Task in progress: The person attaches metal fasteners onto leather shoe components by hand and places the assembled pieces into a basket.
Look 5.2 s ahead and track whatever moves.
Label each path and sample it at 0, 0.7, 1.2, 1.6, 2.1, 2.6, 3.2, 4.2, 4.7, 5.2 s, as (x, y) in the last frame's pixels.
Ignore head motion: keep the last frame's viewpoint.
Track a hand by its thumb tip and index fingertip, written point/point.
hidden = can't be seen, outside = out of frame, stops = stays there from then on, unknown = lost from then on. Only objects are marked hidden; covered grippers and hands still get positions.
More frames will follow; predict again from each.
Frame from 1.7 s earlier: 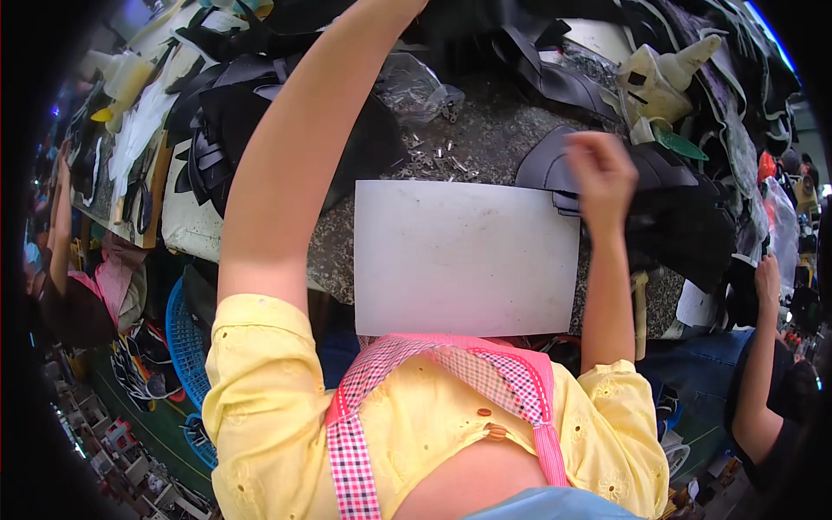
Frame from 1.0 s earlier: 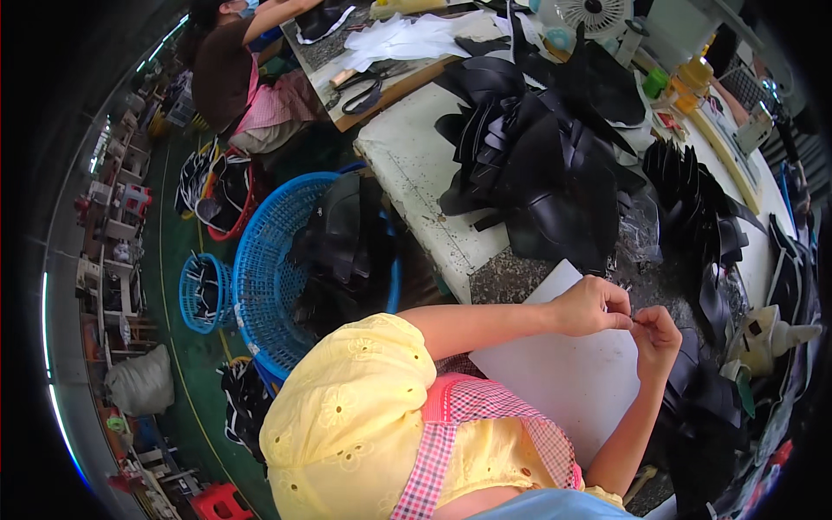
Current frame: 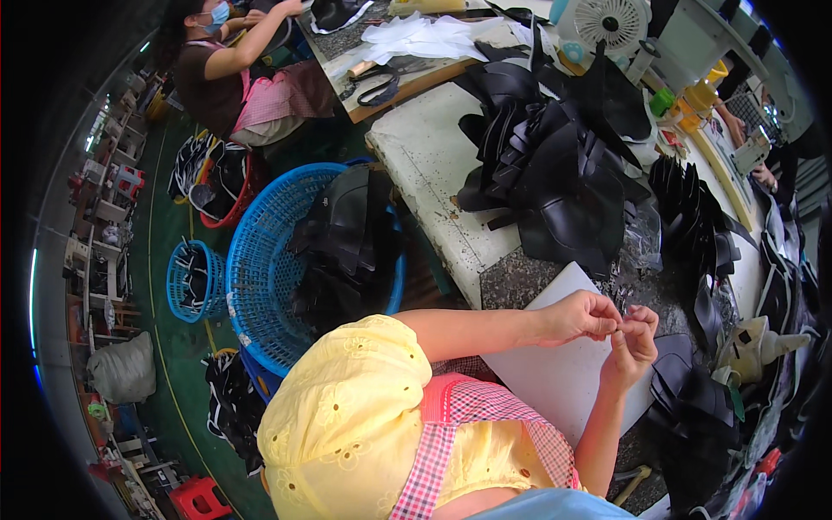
black leather shoe upper: (569, 192) (569, 192) (561, 194) (607, 212) (550, 317) (563, 318) (564, 344) (573, 371) (550, 340) (305, 212)
small metal fastener: (620, 326) (587, 314) (595, 316) (613, 331) (613, 325) (613, 323) hidden hidden hidden hidden
left hand: (615, 329)/(617, 331) (579, 180)/(603, 145) (521, 199)/(520, 149) (588, 203)/(599, 189) (607, 308)/(609, 299) (610, 318)/(609, 310) (601, 345)/(607, 328) (598, 353)/(600, 340) (558, 321)/(574, 296) (287, 210)/(284, 197)
right hand: (610, 333)/(618, 332) (591, 317)/(595, 312) (598, 318)/(602, 314) (613, 333)/(628, 329) (611, 330)/(621, 326) (613, 326)/(624, 328) (614, 336)/(625, 332) (604, 354)/(624, 350) (588, 311)/(596, 301) (634, 317)/(638, 310)

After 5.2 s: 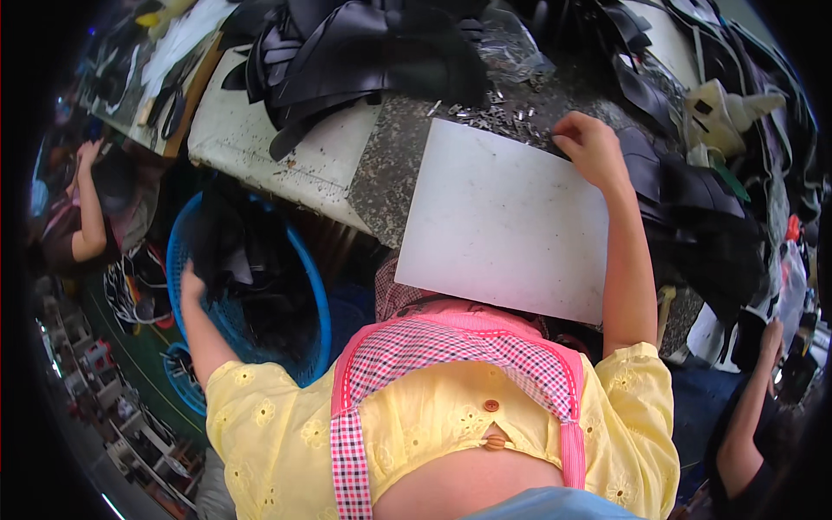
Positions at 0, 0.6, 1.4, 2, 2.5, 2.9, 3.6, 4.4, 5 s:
black leather shoe upper: (383, 58) (383, 58) (383, 58) (383, 58) (383, 58) (383, 58) (423, 14) (456, 220) (481, 240)
small metal fastener: hidden (534, 148) (513, 185) (502, 198) (527, 159) (536, 111) (557, 143) (534, 169) (536, 185)
left hand: (203, 252)/(195, 243) (500, 153)/(497, 129) (518, 171)/(518, 188) (502, 195)/(506, 196) (476, 74)/(471, 36) (441, 46)/(438, 9) (421, 36)/(414, 11) (518, 196)/(507, 150) (520, 196)/(516, 180)
right hand: (567, 143)/(568, 133) (547, 145)/(551, 141) (523, 194)/(527, 188) (500, 211)/(512, 209) (535, 157)/(535, 150) (542, 114)/(540, 106) (560, 145)/(561, 140) (535, 174)/(545, 161) (541, 184)/(554, 169)

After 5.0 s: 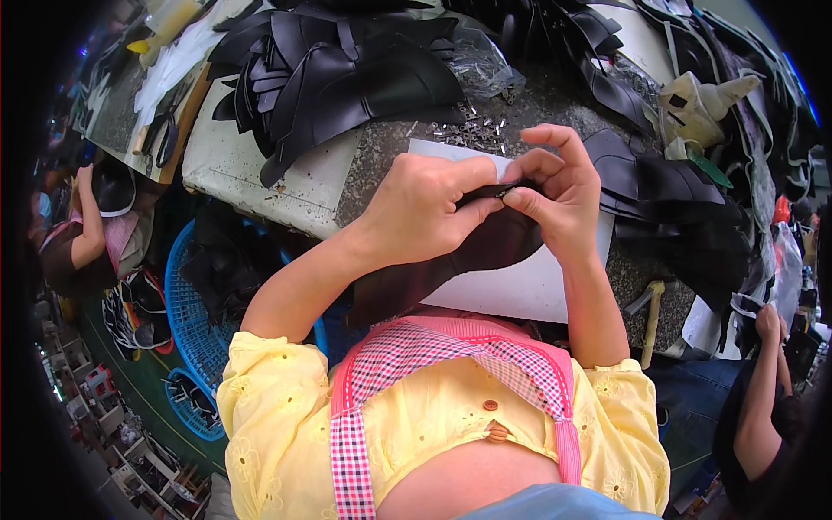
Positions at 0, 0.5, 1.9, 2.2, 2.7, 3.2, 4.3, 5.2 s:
black leather shoe upper: (455, 253) (473, 240) (624, 32) (533, 34) (142, 307) (168, 172) outside (611, 26)
left hand: (489, 206)/(483, 191) (485, 206)/(484, 199) (519, 53)/outside (493, 78)/(482, 31) (146, 323)/(144, 325) (167, 207)/(160, 194) outside (603, 78)/(590, 30)
right hand: (507, 192)/(519, 175) (512, 221)/(528, 218) (686, 40)/(696, 45) (622, 30)/(631, 22) (391, 352)/(369, 336) (555, 434)/(544, 441) (603, 136)/(607, 112) (579, 110)/(599, 81)

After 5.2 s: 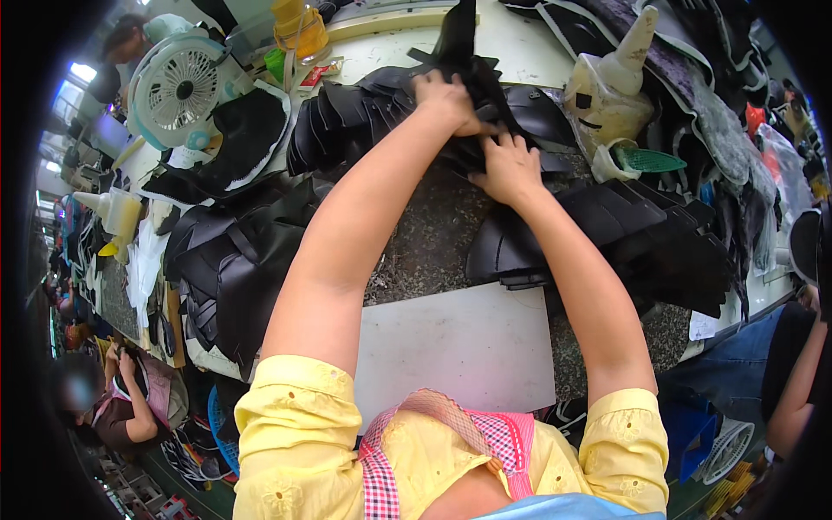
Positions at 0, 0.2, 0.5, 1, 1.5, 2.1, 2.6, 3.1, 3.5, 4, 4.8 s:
stack of black leather uppers: (422, 110) (438, 113) (424, 109) (386, 115) (401, 121) (410, 113) (403, 94) (232, 311) (257, 429) (236, 415) (261, 425)
left hand: (488, 130)/(455, 80) (472, 145)/(442, 83) (393, 126)/(402, 98) (433, 211)/(432, 178) (412, 112)/(346, 115) (374, 132)/(339, 109) (367, 94)/(327, 77) (218, 343)/(212, 326) (267, 449)/(269, 446) (232, 435)/(229, 433) (282, 460)/(282, 432)
right hand: (479, 181)/(488, 134) (486, 176)/(479, 155) (513, 155)/(516, 140) (431, 125)/(423, 91) (446, 164)/(440, 133) (414, 194)/(415, 151) (541, 105)/(541, 121) (319, 380)/(281, 374) (328, 384)/(309, 383) (371, 356)/(354, 354) (399, 348)/(371, 308)

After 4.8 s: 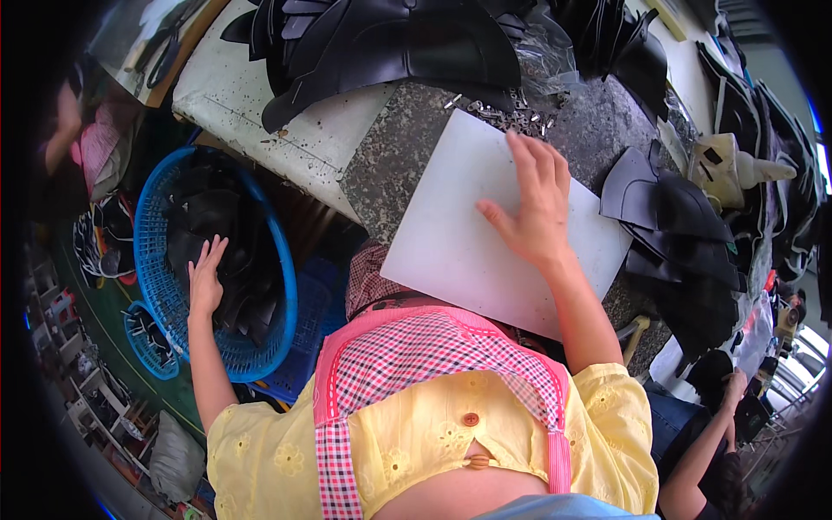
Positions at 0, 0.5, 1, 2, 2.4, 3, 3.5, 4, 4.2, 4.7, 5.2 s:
black leather shoe upper: (403, 49) (403, 49) (403, 49) (403, 49) (403, 49) (403, 49) (403, 49) (420, 43) (487, 70) (432, 227) (444, 227)
small metal fastener: hidden hidden (524, 107) (520, 122) (524, 169) (531, 193) (496, 189) (546, 124) (554, 135) (523, 166) (523, 166)
left hand: (207, 278)/(225, 241) (251, 217)/(249, 189) (449, 97)/(455, 88) (511, 118)/(506, 113) (523, 165)/(516, 171) (519, 198)/(524, 198) (492, 194)/(492, 189) (437, 24)/outside (490, 66)/(478, 28) (519, 201)/(505, 143) (513, 173)/(500, 148)
right hand: (489, 203)/(508, 144) (450, 107)/(443, 84) (517, 109)/(508, 83) (524, 125)/(526, 111) (523, 180)/(535, 168) (513, 206)/(529, 192) (495, 200)/(506, 193) (559, 132)/(541, 111) (556, 140)/(556, 119) (525, 173)/(541, 160) (526, 166)/(544, 165)

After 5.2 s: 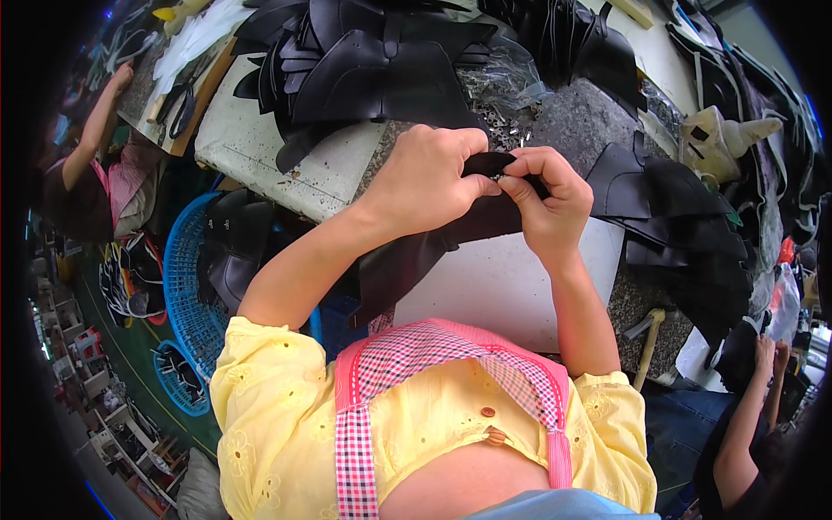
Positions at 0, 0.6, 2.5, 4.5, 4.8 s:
black leather shoe upper: (435, 237) (490, 222) (236, 252) hidden hidden
small metal fastener: hidden hidden (532, 170) (498, 184) (472, 178)
left hand: (489, 183)/(475, 163) (471, 201)/(480, 192) (526, 187)/(532, 167) (492, 182)/(493, 183) (384, 77)/(388, 30)
right hand: (502, 175)/(516, 171) (502, 201)/(507, 189) (538, 175)/(535, 159) (495, 194)/(500, 193) (481, 177)/(484, 171)

